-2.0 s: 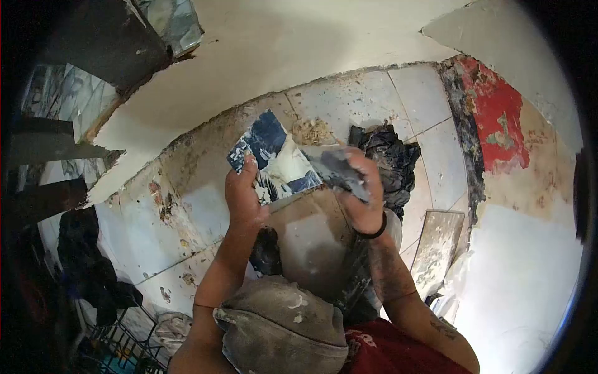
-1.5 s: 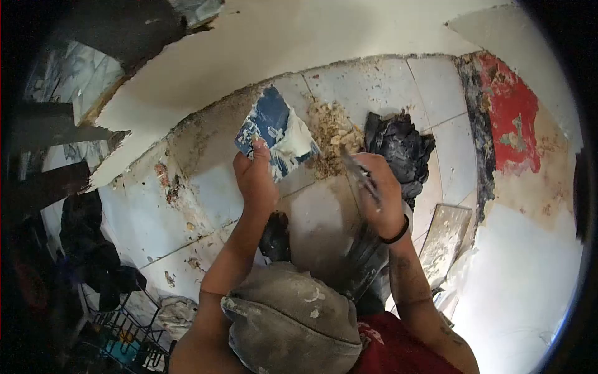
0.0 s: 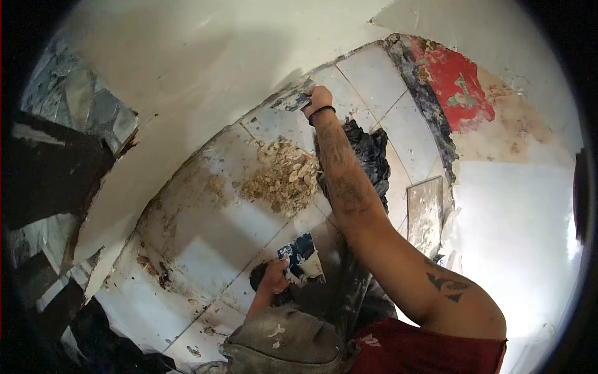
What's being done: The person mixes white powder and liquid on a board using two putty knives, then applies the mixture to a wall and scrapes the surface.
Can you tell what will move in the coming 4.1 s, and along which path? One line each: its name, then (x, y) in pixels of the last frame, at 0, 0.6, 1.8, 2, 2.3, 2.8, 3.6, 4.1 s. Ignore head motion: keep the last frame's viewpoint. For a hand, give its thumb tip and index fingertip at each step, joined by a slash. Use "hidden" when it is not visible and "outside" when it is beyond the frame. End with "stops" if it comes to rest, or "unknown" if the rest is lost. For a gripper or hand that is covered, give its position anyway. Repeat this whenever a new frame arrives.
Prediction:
gray plaster-smeared putty knife: (293, 97) (283, 88) (286, 85) (279, 85) (291, 100) (284, 83) (284, 82) (297, 94)
right hand: (301, 93)/(306, 95) (286, 83)/(299, 73) (288, 82)/(296, 72) (279, 86)/(294, 70) (292, 98)/(306, 86) (285, 80)/(296, 70) (285, 80)/(295, 70) (296, 103)/(301, 97)

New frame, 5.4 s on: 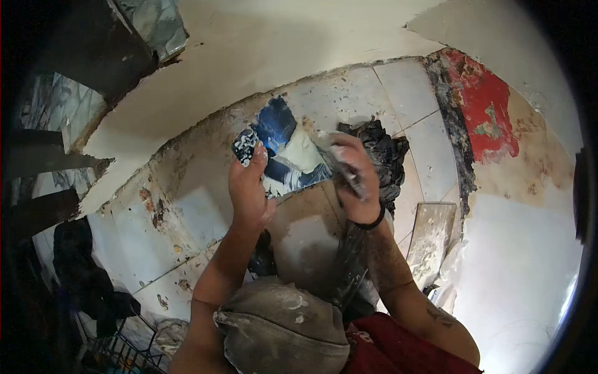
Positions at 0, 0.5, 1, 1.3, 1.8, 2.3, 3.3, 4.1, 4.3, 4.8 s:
blue steel putty knife: (280, 150) (263, 138) (269, 140) (245, 154) (297, 229) (295, 230) (256, 159) (243, 150) (226, 149) (295, 230)
gray plaster-smeared putty knife: (340, 165) (332, 183) (293, 185) (359, 143) (346, 58) (344, 73) (322, 160) (270, 192) (314, 177) (338, 67)
left hand: (259, 148)/(266, 140) (249, 144)/(254, 144) (254, 150)/(264, 158) (231, 158)/(237, 166) (284, 225)/(293, 228) (283, 222)/(293, 224) (234, 160)/(243, 156) (229, 160)/(237, 162) (212, 156)/(219, 161) (284, 231)/(284, 230)
right hand: (333, 184)/(336, 148) (335, 194)/(325, 164) (310, 202)/(283, 179) (360, 155)/(365, 125) (347, 67)/(363, 55) (343, 77)/(358, 62) (324, 180)/(327, 137) (293, 213)/(261, 193) (323, 187)/(310, 154) (337, 69)/(338, 63)

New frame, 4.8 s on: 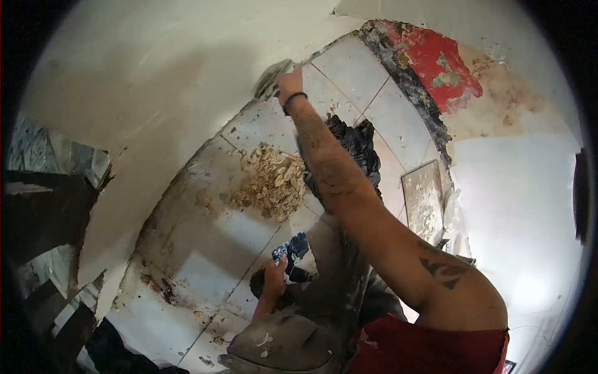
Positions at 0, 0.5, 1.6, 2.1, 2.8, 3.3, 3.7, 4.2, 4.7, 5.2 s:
blue steel putty knife: (295, 258) (298, 259) (296, 266) (295, 265) (298, 248) (281, 222) (264, 222) (251, 220) (235, 216) (313, 263)
gray plaster-smeared putty knife: (276, 79) (290, 87) (251, 77) (306, 186) (402, 205) (346, 213) (324, 219) (325, 227) (310, 245) (312, 81)
left hand: (286, 263)/(285, 261) (289, 261)/(292, 263) (286, 269)/(284, 266) (293, 260)/(289, 255) (302, 252)/(297, 235) (262, 228)/(267, 219) (244, 224)/(251, 219) (241, 229)/(243, 228) (226, 228)/(232, 231) (302, 264)/(306, 263)
right hand: (275, 83)/(274, 75) (288, 95)/(288, 87) (242, 90)/(266, 68) (307, 207)/(304, 169) (399, 219)/(403, 198) (351, 230)/(349, 197) (335, 236)/(322, 209) (336, 235)/(313, 225) (326, 243)/(303, 235) (315, 85)/(324, 67)

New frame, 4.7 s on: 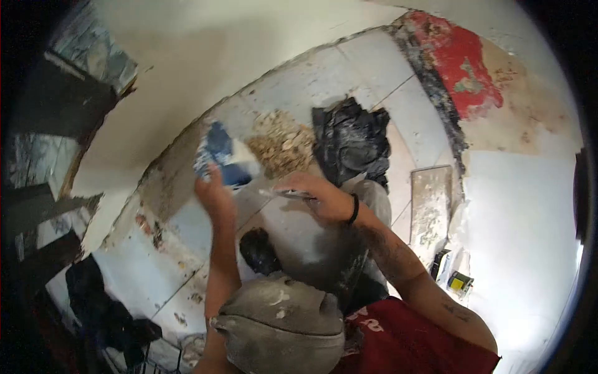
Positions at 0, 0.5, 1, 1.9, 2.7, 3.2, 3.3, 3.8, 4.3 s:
blue steel putty knife: (224, 157) (297, 229) (296, 222) (293, 225) (289, 231) (297, 228) (296, 228) (292, 210) (253, 166)
gray plaster-smeared putty knife: (288, 194) (326, 55) (297, 41) (272, 52) (262, 51) (308, 39) (292, 41) (201, 97) (321, 150)
left hand: (212, 166)/(219, 172) (286, 227)/(290, 228) (286, 222)/(294, 222) (282, 227)/(289, 226) (285, 220)/(289, 223) (282, 226)/(288, 227) (283, 225)/(291, 228) (288, 230)/(288, 215) (232, 167)/(242, 163)
right hand: (306, 197)/(281, 180) (328, 59)/(339, 44) (296, 49)/(309, 33) (279, 63)/(285, 40) (262, 65)/(277, 38) (308, 40)/(324, 26) (286, 49)/(306, 31) (196, 119)/(212, 79) (329, 173)/(335, 127)

